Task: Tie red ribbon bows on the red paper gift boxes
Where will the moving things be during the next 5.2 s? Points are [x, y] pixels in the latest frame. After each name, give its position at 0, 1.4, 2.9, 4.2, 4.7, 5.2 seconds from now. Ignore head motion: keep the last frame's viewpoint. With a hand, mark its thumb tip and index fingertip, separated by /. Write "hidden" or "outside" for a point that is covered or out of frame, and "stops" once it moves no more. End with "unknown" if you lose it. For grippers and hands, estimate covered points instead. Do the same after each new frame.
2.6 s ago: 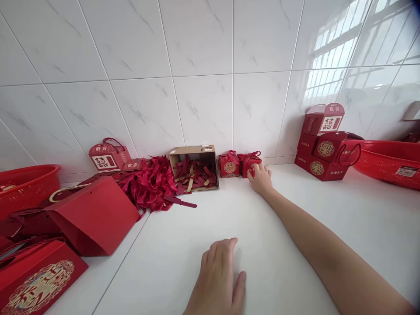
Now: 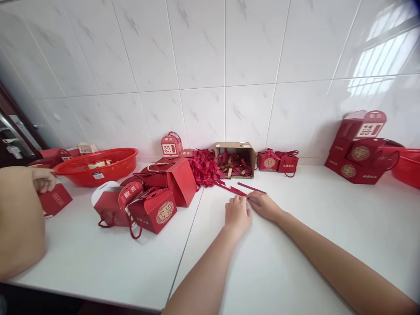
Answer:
short dark red handle strap: hidden hidden [250, 199] [258, 209] [263, 210] [260, 217]
thin dark red strap: [251, 188] [238, 183] [252, 180] stops
left hand: [247, 209]/[247, 201] [252, 212]/[252, 209] [247, 212]/[248, 211] [253, 199]/[257, 197] [259, 207]/[260, 207] [260, 211]/[259, 219]
right hand: [249, 202]/[243, 200] [240, 176]/[239, 172] [252, 202]/[251, 193] [264, 203]/[262, 205] [267, 208]/[264, 211] [265, 215]/[258, 220]

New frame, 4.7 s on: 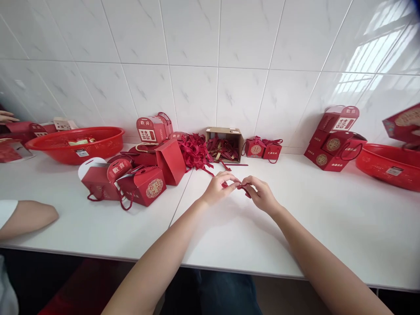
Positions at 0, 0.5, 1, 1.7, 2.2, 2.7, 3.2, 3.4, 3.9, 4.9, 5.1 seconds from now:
plain red triangular gift box: [171, 162] [171, 162] [170, 159] [224, 171] [235, 184] [237, 184] [238, 186] [236, 185] [230, 184] [230, 189] [230, 188]
short dark red handle strap: [241, 187] [238, 192] [237, 197] [236, 183] [241, 179] hidden hidden hidden [242, 203] [245, 201] [243, 200]
left hand: [238, 185]/[240, 185] [239, 188]/[238, 194] [171, 161]/[144, 147] [218, 168]/[215, 163] [230, 174]/[225, 172] [235, 178]/[233, 177] [234, 177]/[230, 176] [233, 178]/[230, 175] [236, 187]/[246, 185] [240, 183]/[242, 186] [240, 182]/[242, 185]
right hand: [245, 186]/[243, 188] [242, 191]/[236, 195] [238, 192]/[235, 195] [242, 183]/[239, 183] [246, 180]/[243, 179] [250, 178]/[245, 178] [254, 177]/[250, 176] [253, 177]/[250, 177] [245, 191]/[243, 192] [246, 188]/[245, 185] [247, 186]/[246, 184]

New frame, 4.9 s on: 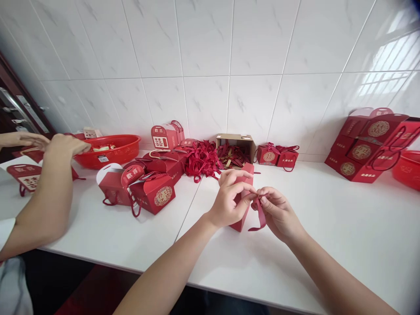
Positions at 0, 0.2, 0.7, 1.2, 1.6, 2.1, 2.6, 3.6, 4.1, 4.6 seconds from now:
plain red triangular gift box: [243, 198] [243, 197] [241, 192] [251, 203] [251, 204] [254, 201] [256, 203] [260, 198] [263, 194] [267, 190]
short dark red handle strap: [260, 214] [258, 211] [264, 200] [256, 202] [261, 202] [262, 190] hidden hidden [240, 187] [239, 187]
left hand: [255, 192]/[256, 195] [254, 191]/[256, 194] [250, 185]/[243, 166] [250, 186]/[247, 178] [254, 189]/[252, 185] [258, 193]/[259, 189] [262, 194]/[256, 194] [266, 205]/[244, 180] [250, 191]/[246, 179] [238, 174]/[235, 175]
right hand: [261, 198]/[260, 195] [262, 196]/[261, 194] [269, 186]/[270, 184] [261, 190]/[258, 190] [263, 190]/[259, 189] [267, 192]/[267, 187] [265, 194]/[270, 192] [264, 194]/[269, 192] [265, 190]/[271, 190] [266, 189]/[271, 188]

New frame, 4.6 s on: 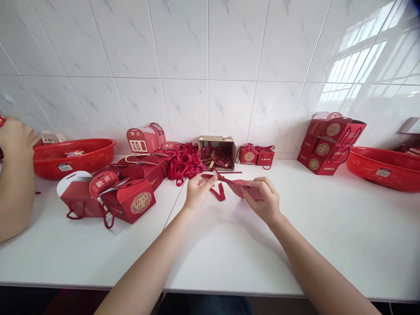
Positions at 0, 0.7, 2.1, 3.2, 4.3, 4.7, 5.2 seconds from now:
plain red triangular gift box: [244, 189] [238, 193] [238, 195] [237, 194] [238, 196] [238, 196] [267, 182]
short dark red handle strap: [219, 189] [228, 190] [229, 192] [229, 191] [230, 194] [229, 196] [266, 161]
left hand: [217, 176]/[215, 177] [231, 189]/[234, 187] [230, 189]/[230, 189] [229, 190]/[228, 190] [235, 196]/[231, 188] [236, 197]/[228, 193] [227, 196]/[219, 177]
right hand: [244, 188]/[247, 188] [236, 201]/[237, 201] [236, 199]/[241, 192] [237, 199]/[235, 195] [237, 197]/[237, 197] [235, 199]/[235, 198] [266, 175]/[264, 170]

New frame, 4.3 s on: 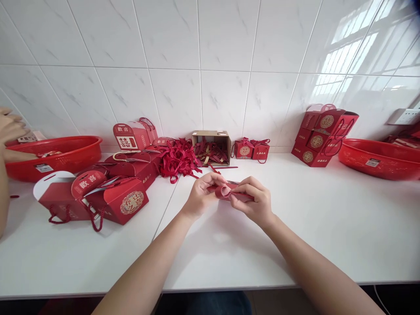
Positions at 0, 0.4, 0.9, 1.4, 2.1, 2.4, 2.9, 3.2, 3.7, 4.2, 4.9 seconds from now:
plain red triangular gift box: [234, 192] [233, 193] [263, 177] [275, 163] [287, 153] [287, 152] [288, 151] [288, 149] stops
short dark red handle strap: [225, 192] [223, 194] [262, 155] [283, 142] [295, 134] [294, 133] [296, 134] [296, 132] stops
left hand: [230, 193]/[226, 185] [231, 193]/[224, 190] [222, 193]/[214, 173] [224, 205]/[226, 184] [225, 203]/[226, 184] [225, 204]/[226, 186] [224, 203]/[226, 186] [227, 201]/[227, 186] [226, 203]/[227, 187] [228, 202]/[229, 190] [217, 191]/[213, 182]
right hand: [232, 194]/[233, 194] [231, 195]/[231, 195] [262, 169]/[260, 165] [268, 176]/[285, 170] [286, 156]/[300, 156] [283, 157]/[291, 159] [280, 163]/[285, 163] [281, 161]/[286, 160] [277, 163]/[281, 163] [286, 160]/[291, 158] [274, 170]/[275, 167]

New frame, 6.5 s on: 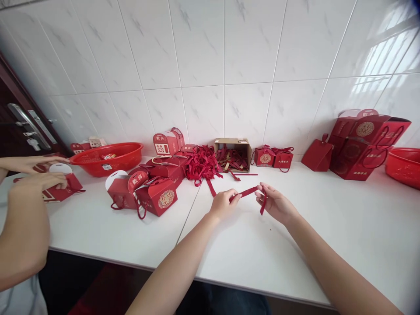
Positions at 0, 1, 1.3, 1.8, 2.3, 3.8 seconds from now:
long red satin ribbon: [248, 192] [268, 252] [267, 252] [268, 253] [271, 258] [268, 253]
open red gift box with white-lined arched flaps: hidden [125, 192] [138, 189] [226, 178] stops
red gift box with gold round emblem: [159, 196] [159, 196] [168, 192] [251, 180] [259, 180] [259, 180]
red gift box with gold round emblem: [152, 174] [152, 174] [152, 174] [152, 174] hidden [209, 190]
left hand: [240, 196]/[238, 202] [150, 187]/[141, 185] [155, 180]/[152, 183] [195, 154]/[189, 149] unknown
right hand: [263, 186]/[261, 185] [286, 186]/[287, 184] [288, 186]/[288, 185] [288, 188]/[288, 186] [284, 186]/[283, 185] [276, 184]/[277, 182]

